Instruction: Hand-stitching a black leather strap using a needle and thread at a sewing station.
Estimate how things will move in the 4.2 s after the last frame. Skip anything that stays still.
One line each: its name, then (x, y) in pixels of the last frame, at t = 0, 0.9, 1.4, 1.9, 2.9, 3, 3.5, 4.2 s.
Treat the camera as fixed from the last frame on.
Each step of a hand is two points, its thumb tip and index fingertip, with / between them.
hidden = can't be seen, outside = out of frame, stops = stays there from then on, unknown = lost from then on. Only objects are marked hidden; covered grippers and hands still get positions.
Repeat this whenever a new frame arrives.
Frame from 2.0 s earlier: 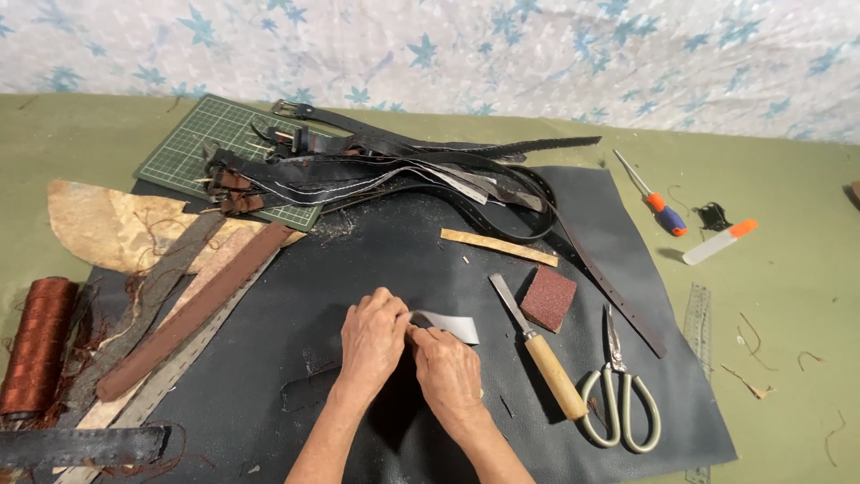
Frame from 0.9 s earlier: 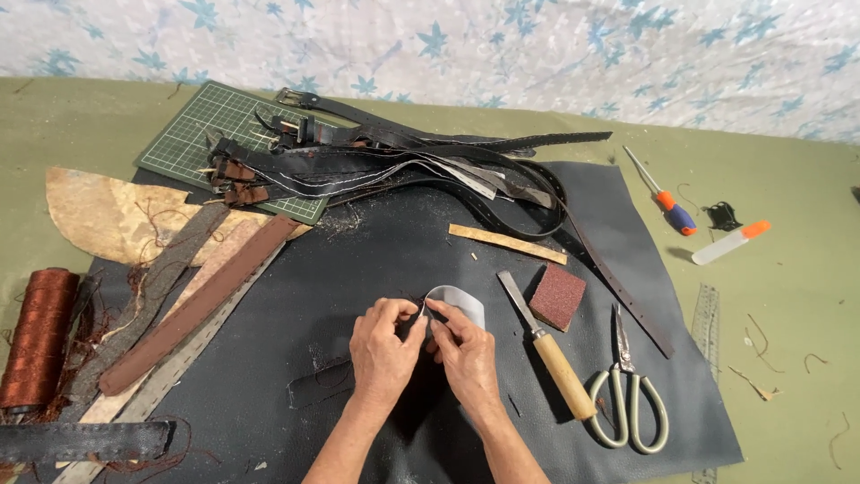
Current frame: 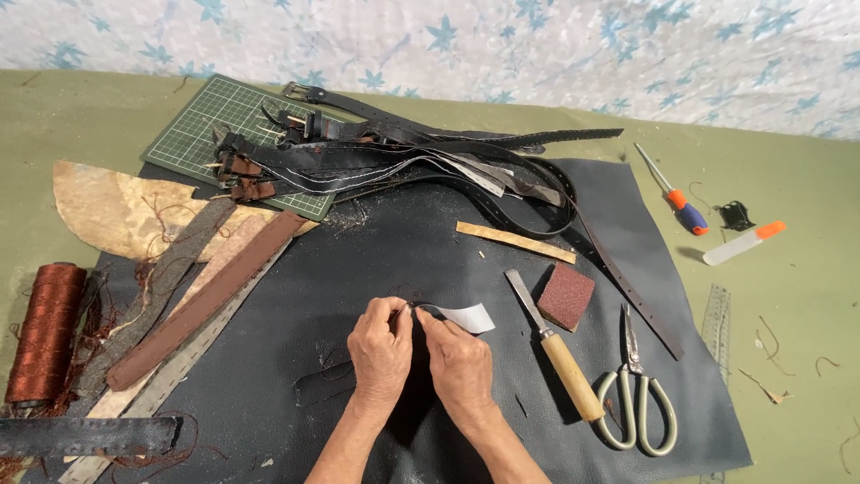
black leather strap with grey underside: (446, 315) (445, 315) (445, 318) (434, 293) (439, 305) (431, 303) (426, 292) (430, 284)
small wooden-handled stitching awl: (441, 346) (446, 373) (448, 354) (431, 350) (439, 346) (446, 377) (462, 349) (536, 309)
left hand: (401, 307)/(404, 311) (403, 304)/(406, 309) (416, 307)/(415, 294) (394, 303)/(394, 306) (403, 300)/(404, 307) (388, 293)/(387, 301) (379, 293)/(384, 300) (390, 290)/(396, 294)
right hand: (430, 327)/(421, 310) (422, 327)/(414, 316) (429, 330)/(423, 332) (418, 335)/(399, 316) (425, 327)/(413, 309) (421, 333)/(408, 316) (450, 336)/(439, 326) (486, 270)/(488, 262)

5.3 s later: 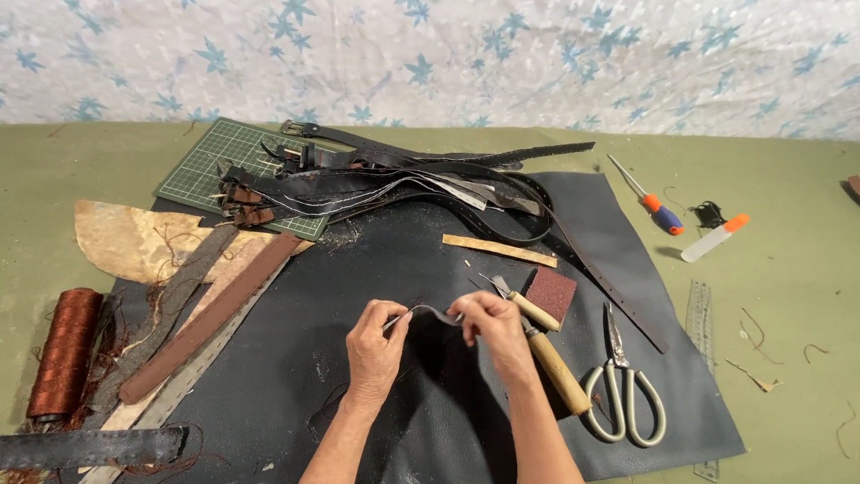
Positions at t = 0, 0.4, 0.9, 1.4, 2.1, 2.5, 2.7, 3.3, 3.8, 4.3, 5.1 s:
black leather strap with grey underside: (430, 311) (429, 302) (431, 304) (432, 309) (427, 298) (425, 308) (424, 299) (412, 295) (425, 297) (433, 304) (417, 297)
length of thin brown thread: (325, 414) (325, 414) (423, 311) (432, 305) (414, 314) (423, 308) (438, 301) (430, 337) (410, 304) (480, 306) (526, 302)
left hand: (407, 312)/(403, 315) (405, 311)/(404, 308) (410, 312)/(409, 312) (387, 303)/(386, 302) (398, 304)/(399, 303) (410, 315)/(407, 315) (387, 307)/(387, 307) (366, 301)/(365, 298) (406, 311)/(403, 310) (393, 306)/(391, 305) (371, 298)/(367, 298)
right hand: (461, 300)/(455, 311) (429, 314)/(425, 320) (434, 314)/(437, 320) (487, 314)/(493, 322) (429, 318)/(427, 310) (440, 309)/(439, 313) (475, 300)/(475, 298) (581, 293)/(590, 278) (420, 309)/(419, 307) (522, 295)/(522, 300) (665, 312)/(658, 320)

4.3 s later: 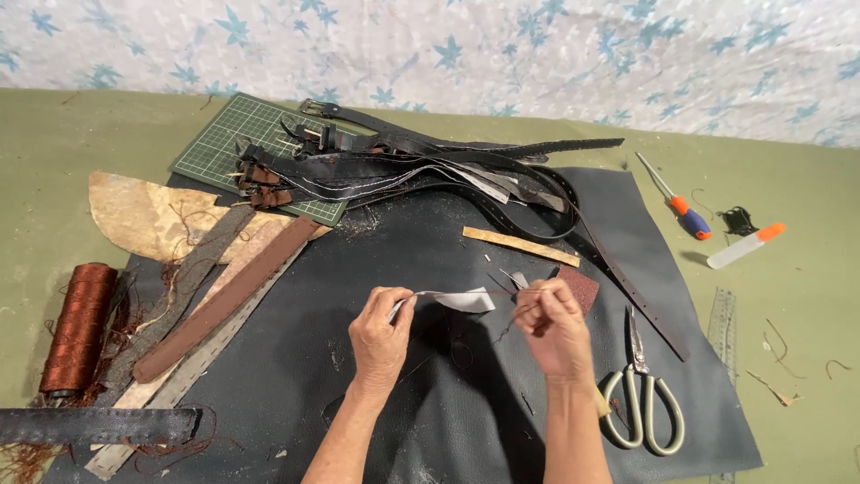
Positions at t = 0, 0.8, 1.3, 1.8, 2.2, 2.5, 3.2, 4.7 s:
black leather strap with grey underside: (451, 298) (436, 291) (424, 288) (437, 287) (459, 287) (440, 279) (435, 300) (326, 260)
length of thin brown thread: (508, 307) (562, 307) (584, 332) (499, 384) stops
left hand: (410, 298)/(409, 297) (388, 289)/(384, 288) (371, 284)/(367, 285) (394, 287)/(389, 290) (440, 314)/(440, 312) (452, 301)/(444, 326) (428, 294)/(436, 274) (212, 213)/(219, 200)
right hand: (544, 295)/(543, 300) (697, 323)/(690, 331) (827, 393)/(819, 396) (517, 333)/(520, 292) (479, 277)/(462, 270) (462, 285)/(449, 272) (451, 313)/(460, 321) (493, 295)/(497, 300)

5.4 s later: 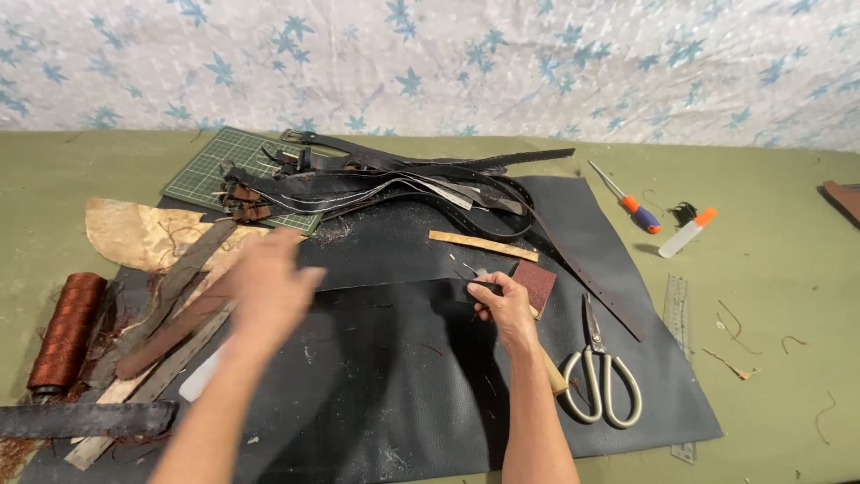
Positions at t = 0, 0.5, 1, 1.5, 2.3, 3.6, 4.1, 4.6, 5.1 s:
black leather strap with grey underside: (370, 296) (407, 310) (347, 335) (367, 334) (378, 343) (329, 335) stops
small wooden-handled stitching awl: (525, 307) (525, 307) (525, 307) (525, 307) (525, 307) (445, 337) (437, 344) stops
length of thin brown thread: (427, 350) (427, 350) (417, 311) (393, 303) (377, 291) (359, 265) stops
left hand: (318, 271)/(295, 247) (424, 306)/(424, 302) (428, 324)/(419, 316) (389, 294)/(388, 299) (393, 255)/(380, 249) (400, 317)/(405, 323) stops
right hand: (469, 288)/(475, 285) (464, 292)/(470, 290) (472, 287)/(475, 287) (464, 292)/(467, 294) (449, 301)/(455, 302) (433, 334)/(428, 308) (429, 349)/(422, 322) stops

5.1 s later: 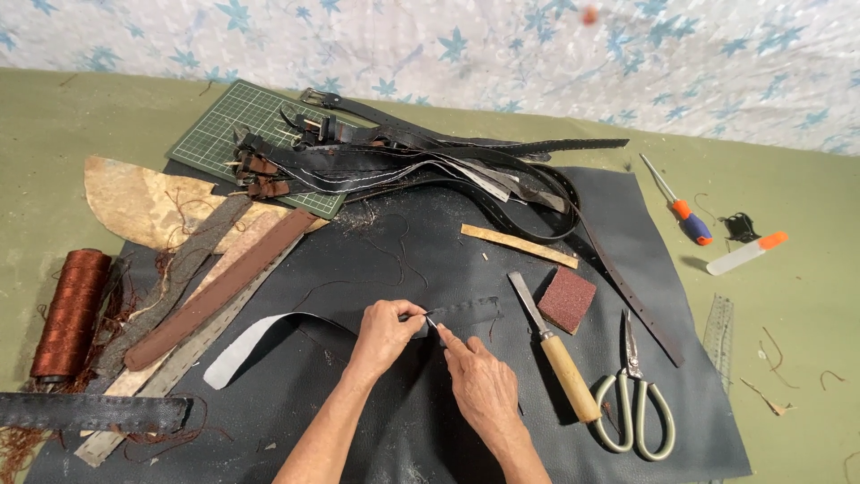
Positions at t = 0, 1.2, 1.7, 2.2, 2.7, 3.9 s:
small wooden-handled stitching awl: (454, 347) (459, 344) (458, 343) (457, 338) (461, 330) (461, 332)
right hand: (450, 355)/(444, 325) (453, 339)/(435, 318) (449, 338)/(433, 317) (447, 336)/(432, 314) (453, 326)/(434, 319) (453, 323)/(436, 314)

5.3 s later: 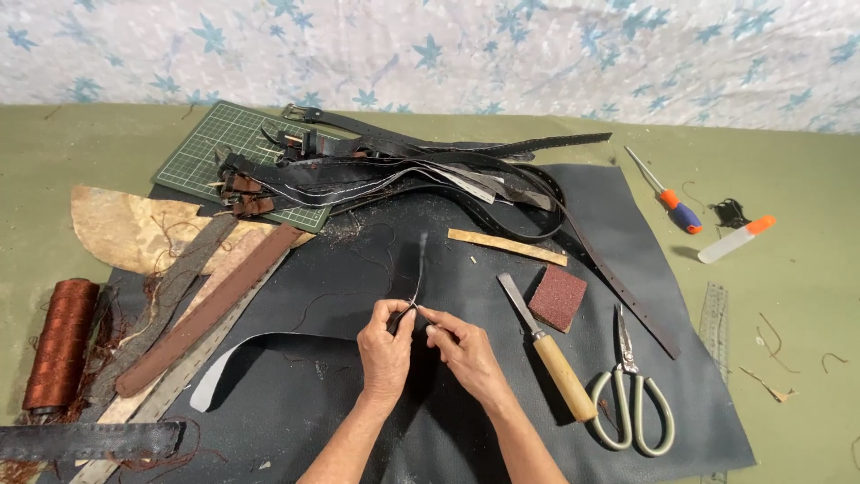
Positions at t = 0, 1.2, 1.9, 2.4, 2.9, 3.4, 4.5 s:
black leather strap with grey underside: (349, 344) (351, 339) (351, 339) (373, 321) (363, 330) (359, 330) (385, 331)
small wooden-handled stitching awl: (447, 335) (446, 340) (450, 333) (468, 326) (466, 332) stops
length of thin brown thread: (374, 266) (374, 266) (374, 266) (350, 294) (359, 255) (304, 23) hidden
left hand: (411, 311)/(409, 311) (412, 312)/(414, 312) (418, 311)/(417, 307) (332, 298)/(328, 291) (356, 258)/(352, 265) outside (411, 294)/(417, 299)
right hand: (431, 327)/(416, 309) (433, 337)/(423, 311) (440, 326)/(432, 300) (457, 316)/(450, 291) (449, 325)/(438, 299) stops

